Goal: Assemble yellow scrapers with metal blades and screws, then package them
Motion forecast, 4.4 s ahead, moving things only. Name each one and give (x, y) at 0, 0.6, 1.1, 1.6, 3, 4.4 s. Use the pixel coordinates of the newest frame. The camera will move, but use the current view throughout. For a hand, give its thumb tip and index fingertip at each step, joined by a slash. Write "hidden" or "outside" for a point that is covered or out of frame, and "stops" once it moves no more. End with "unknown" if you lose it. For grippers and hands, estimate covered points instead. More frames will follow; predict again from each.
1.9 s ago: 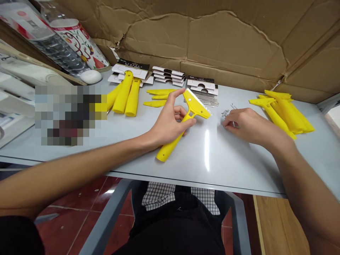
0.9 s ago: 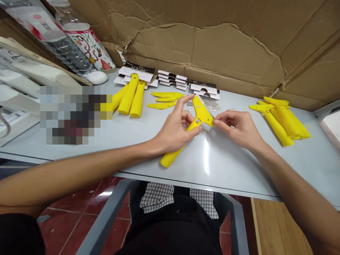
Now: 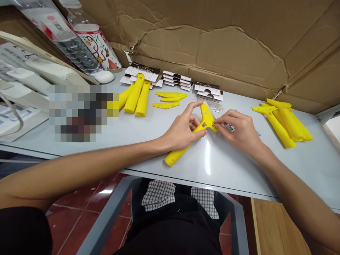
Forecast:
small metal screw: (214, 124) (215, 119) (213, 120) (212, 119) (218, 116) (215, 124)
left hand: (206, 133)/(204, 103) (205, 130)/(201, 101) (206, 127)/(200, 100) (199, 129)/(211, 113) (209, 122)/(209, 110) (210, 132)/(203, 119)
right hand: (217, 124)/(212, 125) (221, 123)/(214, 122) (222, 121)/(217, 116) (217, 125)/(218, 114) (246, 106)/(246, 106) (239, 127)/(235, 129)

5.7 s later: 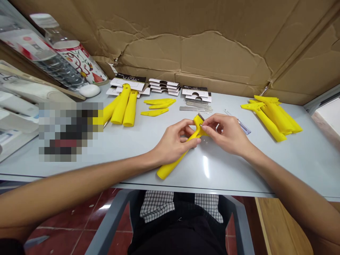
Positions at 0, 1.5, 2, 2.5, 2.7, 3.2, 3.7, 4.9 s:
yellow scraper with metal blade: (186, 144) (182, 137) (182, 140) (183, 141) (183, 142) (184, 143) stops
screwdriver with clear and red handle: (239, 124) (239, 124) (238, 122) (241, 115) (232, 110) (223, 121) stops
small metal screw: hidden (203, 123) (206, 124) (207, 125) (207, 126) (207, 129) stops
small metal screw: (201, 125) (191, 116) (193, 119) (193, 120) (193, 120) (193, 121) stops
left hand: (202, 141)/(198, 128) (195, 126)/(192, 118) (195, 126)/(194, 123) (197, 128)/(195, 123) (196, 128)/(195, 123) (198, 131)/(195, 124) stops
right hand: (203, 127)/(202, 130) (233, 108)/(234, 112) (233, 126)/(237, 121) (239, 119)/(239, 116) (232, 117)/(230, 114) (223, 125)/(211, 123) (221, 124)/(209, 123) (218, 120)/(212, 120)

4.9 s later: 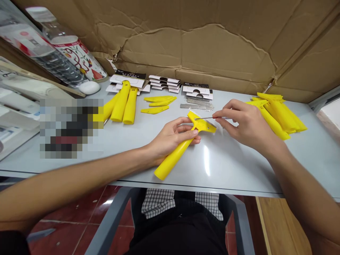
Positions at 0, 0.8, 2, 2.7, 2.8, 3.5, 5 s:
screwdriver with clear and red handle: (224, 118) (223, 122) (215, 131) (217, 131) (216, 131) (218, 130) (218, 126)
right hand: (219, 118)/(213, 118) (221, 119)/(221, 121) (216, 133)/(210, 137) (220, 134)/(214, 143) (222, 134)/(217, 145) (223, 132)/(216, 136) (222, 128)/(214, 131)

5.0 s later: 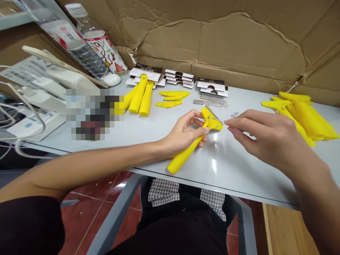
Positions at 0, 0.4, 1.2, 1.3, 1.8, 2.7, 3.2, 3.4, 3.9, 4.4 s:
right hand: (237, 127)/(228, 129) (240, 127)/(229, 132) (232, 128)/(226, 130) (232, 128)/(227, 128) (235, 125)/(229, 123) (235, 125)/(229, 129) (236, 123)/(235, 121) (235, 123)/(238, 123) (231, 125)/(239, 123) (232, 124)/(242, 124)

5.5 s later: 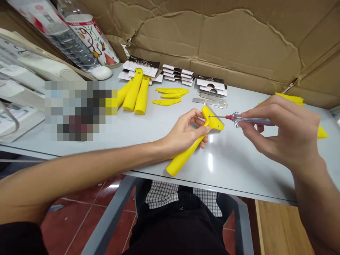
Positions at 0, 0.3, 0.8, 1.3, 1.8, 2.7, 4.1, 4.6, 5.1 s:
right hand: (242, 120)/(242, 123) (244, 120)/(243, 123) (244, 122)/(247, 124) (239, 124)/(237, 125) (237, 123)/(231, 118) (238, 124)/(230, 121) (245, 125)/(234, 123) (242, 127)/(234, 127) (241, 127)/(234, 127)

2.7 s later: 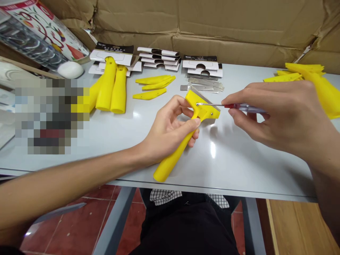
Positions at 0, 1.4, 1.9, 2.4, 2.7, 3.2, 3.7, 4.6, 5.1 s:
left hand: (209, 122)/(190, 113) (207, 121)/(190, 113) (209, 120)/(190, 113) (208, 120)/(190, 112) (205, 119)/(190, 112) (203, 118)/(190, 111) stops
right hand: (237, 112)/(226, 109) (245, 112)/(230, 110) (241, 116)/(232, 116) (241, 115)/(232, 115) (238, 115)/(229, 114) (236, 116)/(232, 111) (235, 115)/(236, 103) (234, 108)/(236, 106) (235, 108)/(235, 103)

